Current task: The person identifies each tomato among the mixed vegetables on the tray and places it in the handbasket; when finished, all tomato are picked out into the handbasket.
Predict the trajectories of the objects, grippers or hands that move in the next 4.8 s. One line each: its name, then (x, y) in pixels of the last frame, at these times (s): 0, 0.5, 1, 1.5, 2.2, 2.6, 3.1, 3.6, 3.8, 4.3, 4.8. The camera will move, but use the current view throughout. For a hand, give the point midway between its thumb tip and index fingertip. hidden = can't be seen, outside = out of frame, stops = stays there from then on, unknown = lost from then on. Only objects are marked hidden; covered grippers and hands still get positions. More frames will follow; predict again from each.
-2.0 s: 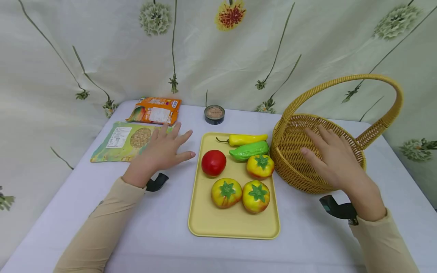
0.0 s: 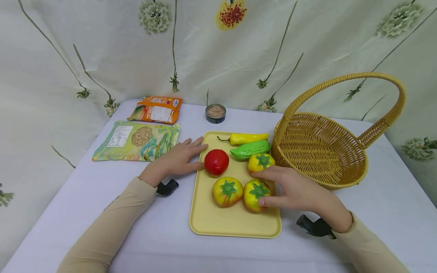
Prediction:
yellow tomato with green top: (257, 196) (255, 199) (255, 199) (255, 199) (262, 193) (280, 178) (299, 158) (304, 150) (302, 148) (298, 148) (297, 149)
right hand: (245, 188) (239, 200) unknown

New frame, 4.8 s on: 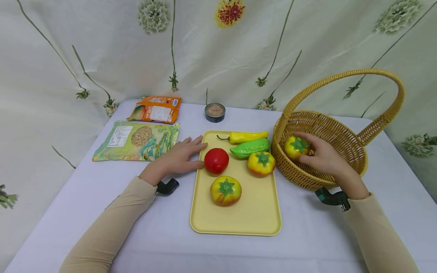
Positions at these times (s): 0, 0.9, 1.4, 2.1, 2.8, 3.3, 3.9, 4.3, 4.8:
right hand: (286, 146) (288, 145) (284, 147) (283, 148) (284, 146) (284, 142) (281, 144) (276, 148) (263, 158)

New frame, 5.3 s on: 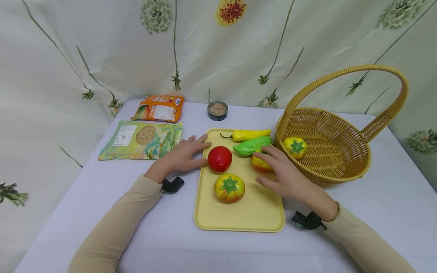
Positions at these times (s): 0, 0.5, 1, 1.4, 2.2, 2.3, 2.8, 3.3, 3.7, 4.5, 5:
yellow tomato with green top: (263, 162) (262, 162) (260, 164) (258, 166) (266, 165) (271, 163) (300, 147) (324, 141) (328, 142) (326, 146) (324, 150)
right hand: (248, 167) (250, 164) (247, 165) (245, 167) (254, 166) (258, 164) (287, 148) (311, 140) (315, 141) (312, 144) (311, 149)

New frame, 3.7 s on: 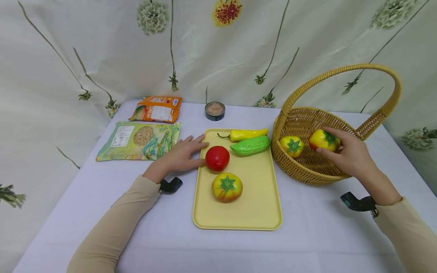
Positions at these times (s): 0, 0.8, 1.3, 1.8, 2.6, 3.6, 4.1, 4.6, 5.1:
yellow tomato with green top: (324, 141) (322, 145) (320, 149) stops
right hand: (312, 140) (308, 143) (307, 148) (308, 147) (310, 137) (256, 159) (233, 182) (219, 192) (221, 194)

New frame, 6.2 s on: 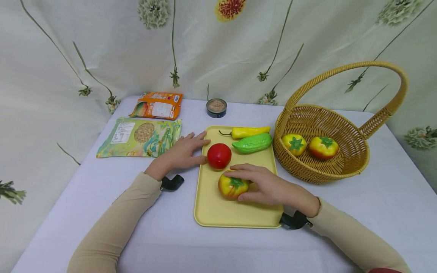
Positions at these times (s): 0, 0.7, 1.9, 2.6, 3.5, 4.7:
yellow tomato with green top: (234, 185) (261, 162) (311, 145) (315, 151) (301, 150) (300, 150)
right hand: (223, 186) (251, 165) (300, 145) (305, 149) (288, 149) (288, 147)

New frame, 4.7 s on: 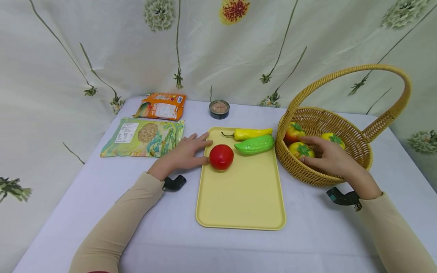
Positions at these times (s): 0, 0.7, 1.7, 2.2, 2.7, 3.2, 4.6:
red tomato: (221, 157) (221, 157) (221, 157) (221, 157) (220, 159) (220, 159) (241, 163)
right hand: (290, 149) (292, 144) (235, 153) (217, 156) (210, 158) (208, 159) (230, 162)

